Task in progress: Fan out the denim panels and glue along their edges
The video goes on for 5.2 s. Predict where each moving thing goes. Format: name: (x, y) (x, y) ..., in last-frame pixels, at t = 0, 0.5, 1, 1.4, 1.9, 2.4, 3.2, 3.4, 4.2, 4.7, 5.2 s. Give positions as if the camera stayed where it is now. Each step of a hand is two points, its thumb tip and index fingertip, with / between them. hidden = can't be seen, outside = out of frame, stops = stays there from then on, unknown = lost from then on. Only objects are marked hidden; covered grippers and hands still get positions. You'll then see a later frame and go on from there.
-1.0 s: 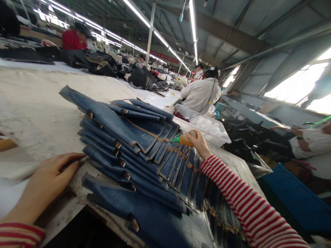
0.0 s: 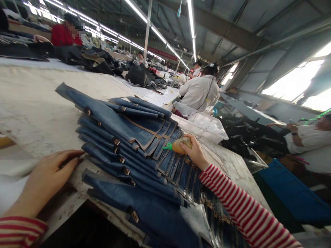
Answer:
glue bottle with green nozzle: (179, 145) (177, 154) (175, 152) (175, 153) (179, 142) (182, 137) (185, 128) (186, 124) (182, 125) (181, 129) (177, 135)
right hand: (181, 145)/(183, 138) (178, 155)/(180, 146) (175, 156)/(178, 145) (175, 155)/(178, 144) (178, 144)/(181, 135) (181, 138)/(184, 130) (183, 132)/(185, 124) (184, 128)/(187, 120) (181, 126)/(186, 119) (181, 127)/(185, 123) (179, 130)/(181, 127)

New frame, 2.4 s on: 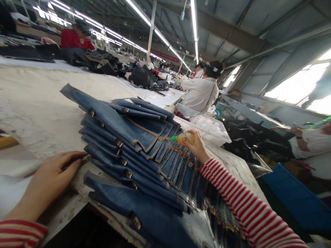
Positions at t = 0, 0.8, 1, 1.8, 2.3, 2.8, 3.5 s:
glue bottle with green nozzle: (185, 139) (188, 131) (189, 127) (185, 127) (184, 131) (180, 137) (180, 139)
right hand: (184, 140)/(187, 132) (186, 134)/(189, 126) (187, 130)/(190, 122) (184, 128)/(189, 121) (184, 130)/(188, 126) (182, 132)/(184, 130) (181, 135)/(184, 131)

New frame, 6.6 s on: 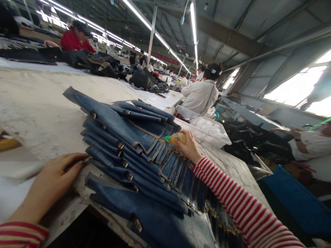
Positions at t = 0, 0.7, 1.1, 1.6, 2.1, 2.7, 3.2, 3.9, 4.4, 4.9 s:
glue bottle with green nozzle: (178, 139) (180, 131) (182, 131) (180, 133) (178, 128) (176, 133) (176, 134) (173, 138) (170, 147) (170, 151)
right hand: (176, 140)/(179, 132) (179, 135)/(180, 127) (180, 134)/(183, 127) (179, 133)/(183, 126) (176, 129)/(180, 123) (176, 129)/(179, 127) (176, 130)/(179, 128) (174, 135)/(177, 131) (171, 143)/(173, 139) (173, 146)/(174, 144)

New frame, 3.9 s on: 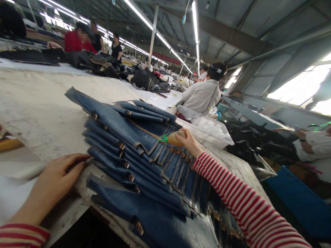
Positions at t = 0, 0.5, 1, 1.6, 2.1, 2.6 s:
glue bottle with green nozzle: (175, 138) (171, 148) (172, 153) (170, 149) (172, 144) (173, 140)
right hand: (176, 136)/(179, 132) (173, 144)/(175, 139) (175, 147)/(176, 145) (172, 148)/(175, 142) (171, 146)/(174, 138) (173, 141)/(175, 133)

